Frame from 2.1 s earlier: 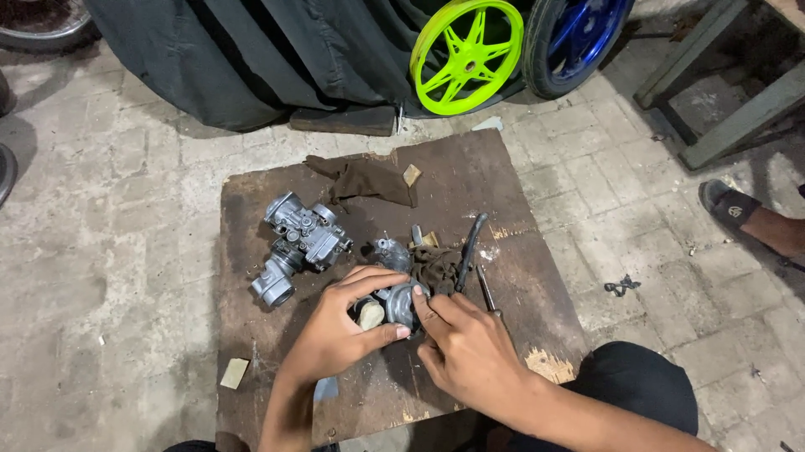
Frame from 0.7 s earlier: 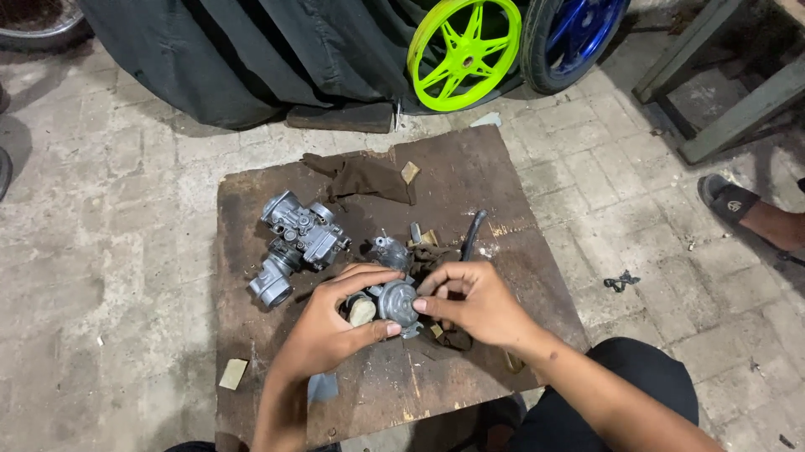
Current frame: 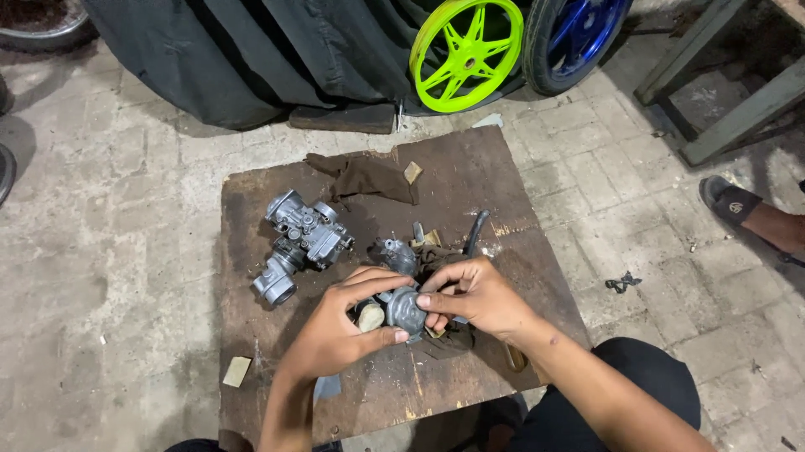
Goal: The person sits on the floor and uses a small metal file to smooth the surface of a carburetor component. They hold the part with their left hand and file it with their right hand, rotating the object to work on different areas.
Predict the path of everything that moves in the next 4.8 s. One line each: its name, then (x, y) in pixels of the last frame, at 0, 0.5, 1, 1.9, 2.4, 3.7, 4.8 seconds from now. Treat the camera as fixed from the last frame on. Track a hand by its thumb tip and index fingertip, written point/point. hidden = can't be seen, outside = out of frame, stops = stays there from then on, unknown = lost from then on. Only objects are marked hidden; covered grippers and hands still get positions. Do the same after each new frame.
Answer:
left hand: (408, 341)/(412, 286) (409, 345)/(414, 284) (406, 344)/(416, 285) (401, 317)/(398, 280) (406, 329)/(396, 284) (404, 327)/(395, 285) (398, 314)/(393, 281)
right hand: (424, 304)/(421, 300) (428, 308)/(424, 303) (423, 300)/(425, 303) (428, 301)/(429, 308) (423, 317)/(424, 322) (422, 314)/(428, 321) (436, 303)/(433, 296)

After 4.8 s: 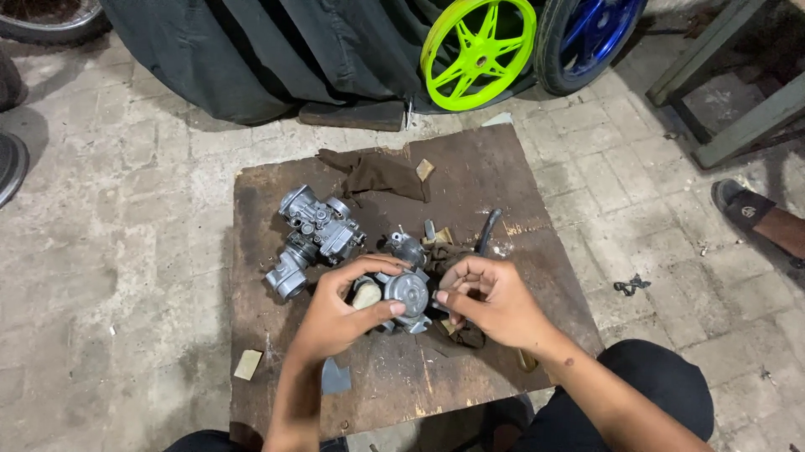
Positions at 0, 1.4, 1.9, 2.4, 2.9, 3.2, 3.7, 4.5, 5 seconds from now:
left hand: (407, 309)/(403, 276) (382, 283)/(391, 277) (376, 276)/(389, 275) (374, 285)/(393, 269) (369, 284)/(390, 271) (373, 284)/(392, 270) (374, 284)/(393, 269) (383, 285)/(400, 282) (382, 295)/(400, 281)
right hand: (445, 299)/(442, 291) (418, 305)/(417, 295) (411, 302)/(411, 295) (417, 304)/(414, 303) (411, 319)/(412, 306) (412, 313)/(414, 306) (417, 308)/(416, 302) (419, 312)/(430, 315) (420, 319)/(424, 326)

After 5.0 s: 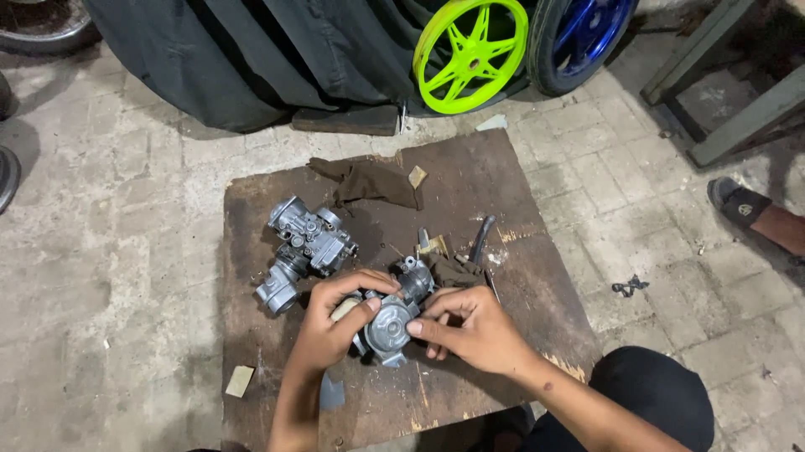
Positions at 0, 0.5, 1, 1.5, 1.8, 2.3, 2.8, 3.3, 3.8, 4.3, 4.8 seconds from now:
left hand: (376, 308)/(394, 293) (379, 314)/(398, 300) (390, 310)/(400, 302) (394, 313)/(402, 303) (391, 308)/(370, 290) (383, 306)/(370, 306) (380, 306)/(374, 299) (383, 302)/(381, 305) (379, 299)/(379, 298) (378, 297)/(378, 296) (376, 296)/(380, 291)
right hand: (415, 331)/(419, 338) (415, 333)/(415, 339) (413, 331)/(427, 343) (414, 329)/(426, 340) (412, 323)/(426, 336) (413, 319)/(427, 334) (413, 314)/(427, 331) (414, 313)/(427, 328) (415, 318)/(427, 329) (414, 317)/(424, 327) (416, 310)/(424, 327)

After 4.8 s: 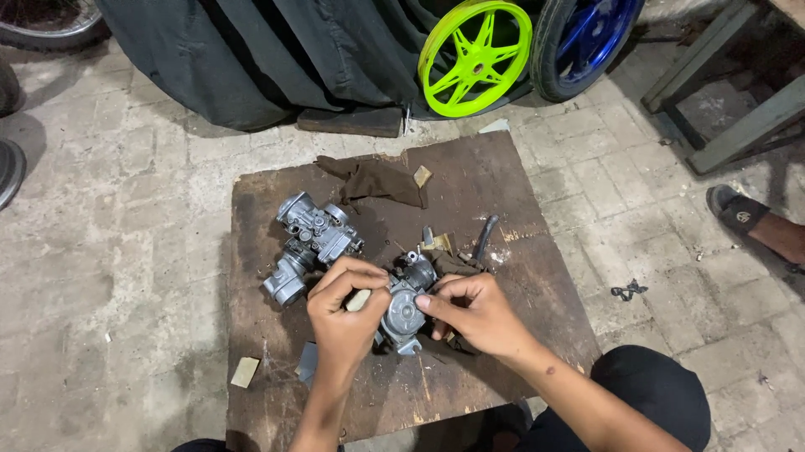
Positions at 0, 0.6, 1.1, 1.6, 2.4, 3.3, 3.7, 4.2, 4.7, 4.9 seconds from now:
right hand: (421, 305)/(428, 321) (419, 314)/(437, 332) (419, 318)/(440, 334) (416, 308)/(441, 330) (417, 319)/(441, 330) (416, 312)/(443, 332) (421, 314)/(441, 332) (419, 307)/(444, 332) (422, 313)/(443, 333) (420, 304)/(433, 330)

